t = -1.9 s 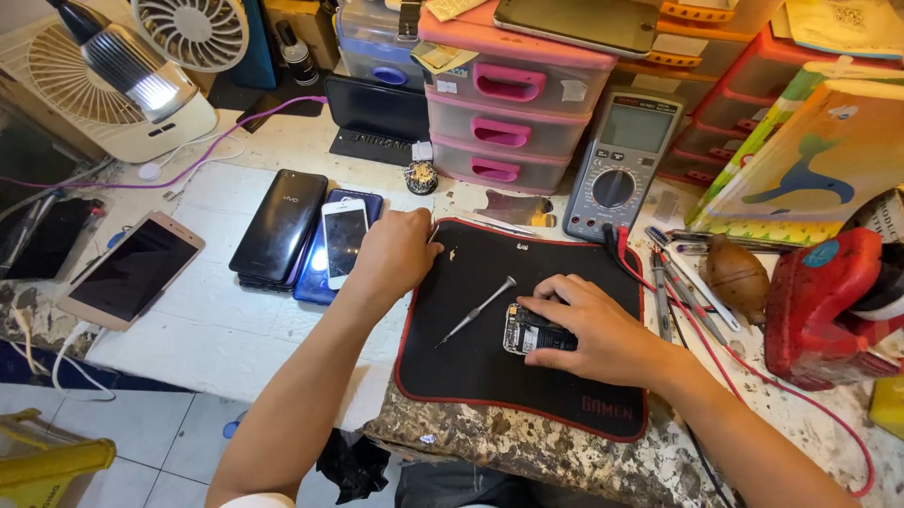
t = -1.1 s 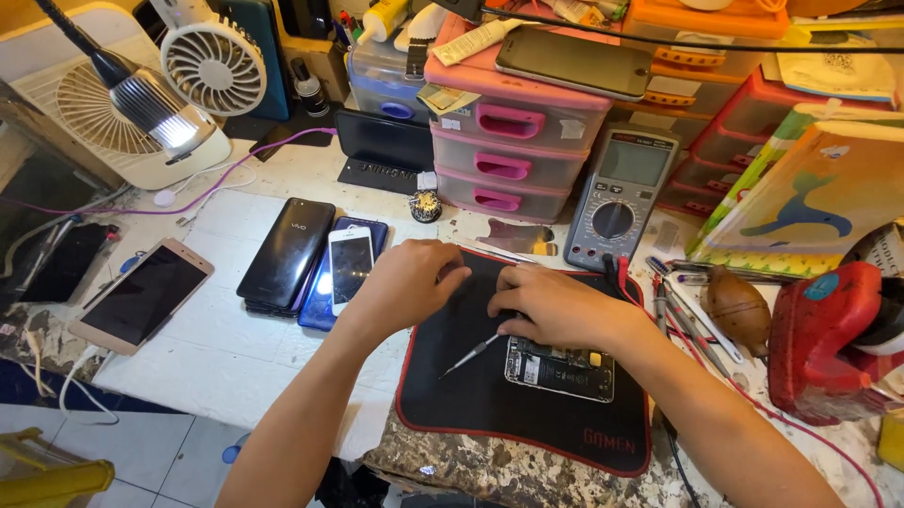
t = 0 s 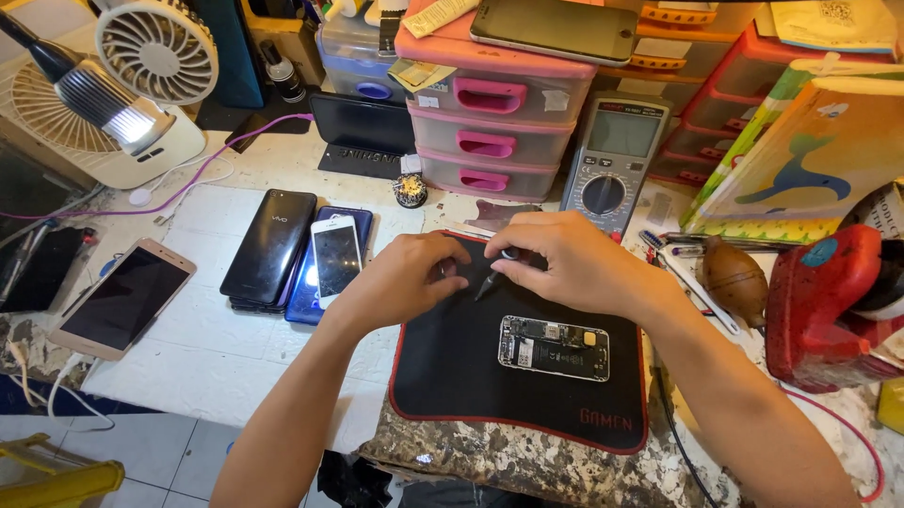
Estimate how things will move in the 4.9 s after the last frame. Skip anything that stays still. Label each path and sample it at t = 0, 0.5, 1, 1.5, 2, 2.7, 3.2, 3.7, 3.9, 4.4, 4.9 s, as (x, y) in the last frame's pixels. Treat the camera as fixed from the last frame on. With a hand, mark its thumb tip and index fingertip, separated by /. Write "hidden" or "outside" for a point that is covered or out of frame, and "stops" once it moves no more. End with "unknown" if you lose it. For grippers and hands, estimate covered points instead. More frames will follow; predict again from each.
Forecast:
silver precision screwdriver: (493, 275) (518, 235) (516, 238) (516, 230) (492, 242) (494, 243) (497, 242) (554, 291) (575, 308) (596, 318) (596, 318)
tiny metal phone bracket: (445, 268) (445, 268) (445, 268) (445, 268) (445, 268) hidden hidden hidden hidden (494, 297) (493, 294)
left hand: (458, 279)/(465, 263) (488, 268)/(494, 259) (489, 270)/(494, 265) (436, 236)/(443, 240) (431, 260)/(440, 264) (437, 271)/(444, 268) (433, 270)/(438, 271) (459, 279)/(460, 274) (473, 292)/(474, 287) (482, 301)/(488, 297) (484, 296)/(496, 273)
right hand: (499, 266)/(487, 259) (497, 249)/(495, 217) (495, 257)/(501, 223) (505, 240)/(519, 213) (485, 254)/(492, 231) (487, 258)/(492, 234) (489, 259)/(488, 234) (530, 258)/(503, 211) (554, 270)/(524, 239) (557, 292)/(560, 282) (503, 295)/(508, 300)

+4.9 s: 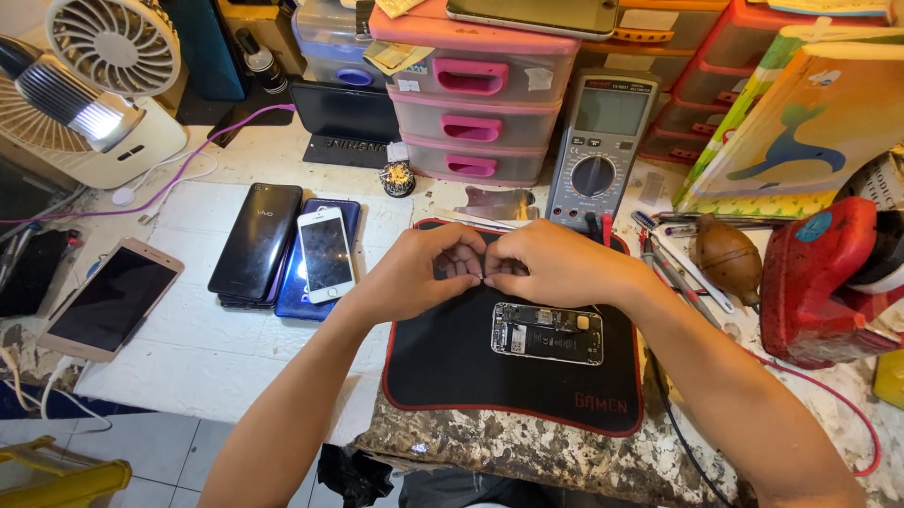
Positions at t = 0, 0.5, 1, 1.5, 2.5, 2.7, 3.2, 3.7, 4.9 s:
tiny metal phone bracket: (483, 281) (486, 262) (490, 295) (499, 310) (501, 313) (501, 313) (502, 310) (502, 310) (499, 279)
left hand: (474, 282)/(485, 259) (478, 262)/(484, 254) (480, 290)/(488, 289) (485, 315)/(491, 317) (490, 315)/(490, 317) (490, 314)/(494, 315) (488, 315)/(495, 314) (490, 314)/(495, 312) (492, 283)/(493, 279)
right hand: (493, 281)/(499, 286) (497, 267)/(493, 277) (512, 290)/(516, 295) (529, 293)/(540, 292) (513, 313)/(526, 311) (512, 315)/(525, 314) (512, 316)/(525, 313) (511, 315)/(524, 313) (507, 281)/(512, 292)

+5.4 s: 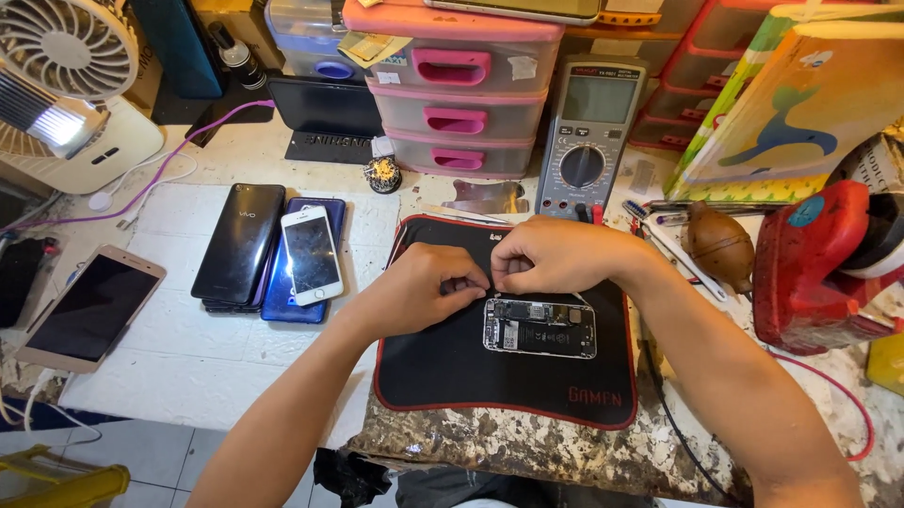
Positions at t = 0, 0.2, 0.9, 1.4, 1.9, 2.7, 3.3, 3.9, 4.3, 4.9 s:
tiny metal phone bracket: (490, 291) (486, 287) (484, 272) (479, 266) (508, 297) (502, 310) (499, 311) stops
left hand: (479, 292)/(487, 289) (479, 294)/(485, 280) (478, 283)/(481, 250) (471, 266)/(471, 237) (478, 295)/(490, 266) (489, 308)/(485, 314) (488, 308)/(477, 318) (481, 300)/(480, 304) (480, 304)/(482, 312) (480, 312)/(482, 320)
right hand: (500, 286)/(512, 295) (497, 286)/(508, 295) (494, 269)/(495, 277) (490, 263)/(486, 267) (508, 295)/(513, 296) (506, 314)/(522, 304) stops

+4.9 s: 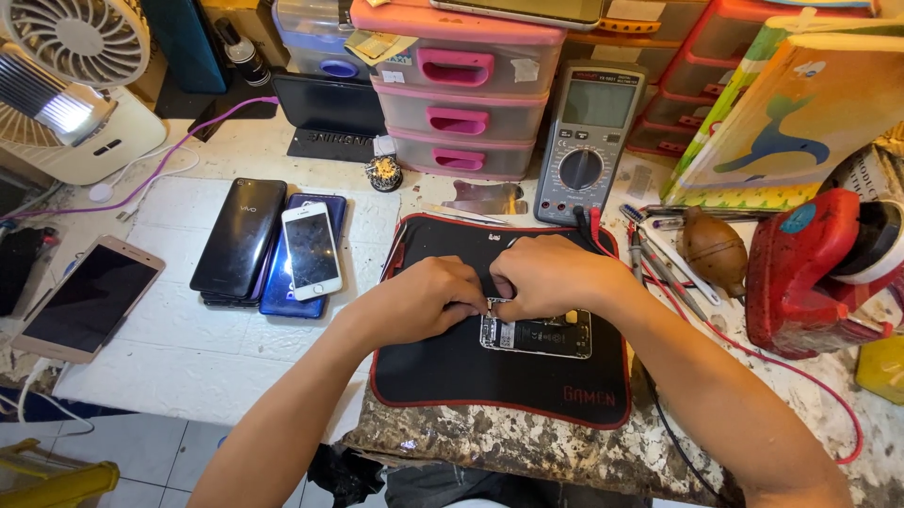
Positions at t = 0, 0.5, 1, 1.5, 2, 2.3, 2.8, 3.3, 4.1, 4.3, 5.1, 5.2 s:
silver precision screwdriver: hidden hidden hidden (542, 275) (526, 257) (548, 272) (581, 287) (568, 281) (525, 245) stops
metal tweezers: (391, 255) (391, 255) (391, 255) (391, 255) (387, 258) (385, 259) (424, 280) (469, 303) (431, 303) (439, 301) (466, 307) (467, 308)
left hand: (478, 310)/(479, 318) (480, 309)/(478, 319) (478, 311)/(482, 317) (472, 306)/(482, 311) (461, 275)/(466, 272) (390, 231)/(382, 228) (433, 239)/(422, 243) (471, 298)/(492, 293) (432, 300)/(442, 299) (431, 299)/(440, 301) (459, 304)/(467, 308) (461, 306)/(467, 310)
right hand: (501, 314)/(515, 302) (501, 317)/(514, 301) (505, 308)/(516, 306) (531, 270)/(539, 260) (526, 281)/(539, 279) (540, 282)/(555, 277) (577, 298)/(584, 284) (561, 290)/(570, 275) (488, 295)/(495, 295) (486, 299)/(495, 298) (506, 306)/(520, 312) (508, 308)/(521, 311)

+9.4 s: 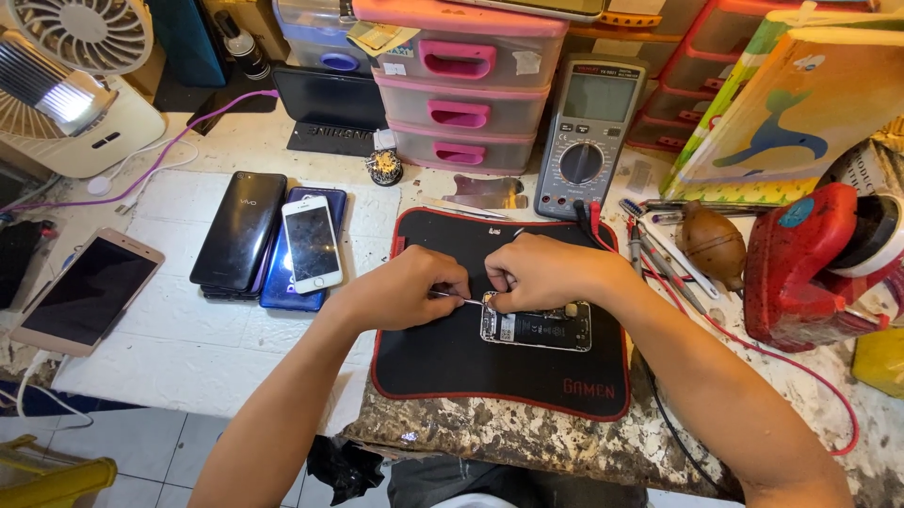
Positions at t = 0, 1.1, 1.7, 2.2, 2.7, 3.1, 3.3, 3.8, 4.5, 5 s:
silver precision screwdriver: (520, 233) (520, 233) (520, 233) (520, 233) (520, 233) (520, 233) (520, 233) (543, 263) (497, 205) (520, 187)
left hand: (459, 301)/(465, 305) (456, 299)/(464, 301) (455, 300)/(462, 302) (454, 299)/(463, 302) (455, 299)/(463, 303) (455, 298)/(464, 303) (457, 297)/(462, 303) (457, 300)/(461, 308) (453, 309)/(455, 321) (453, 320)/(465, 330)
right hand: (497, 306)/(510, 296) (498, 308)/(510, 296) (495, 310)/(509, 297) (496, 309)/(510, 297) (497, 310)/(509, 296) (497, 310)/(510, 296) (498, 302)/(515, 298) (548, 277)/(525, 217) (485, 230)/(476, 180) (510, 199)/(517, 154)

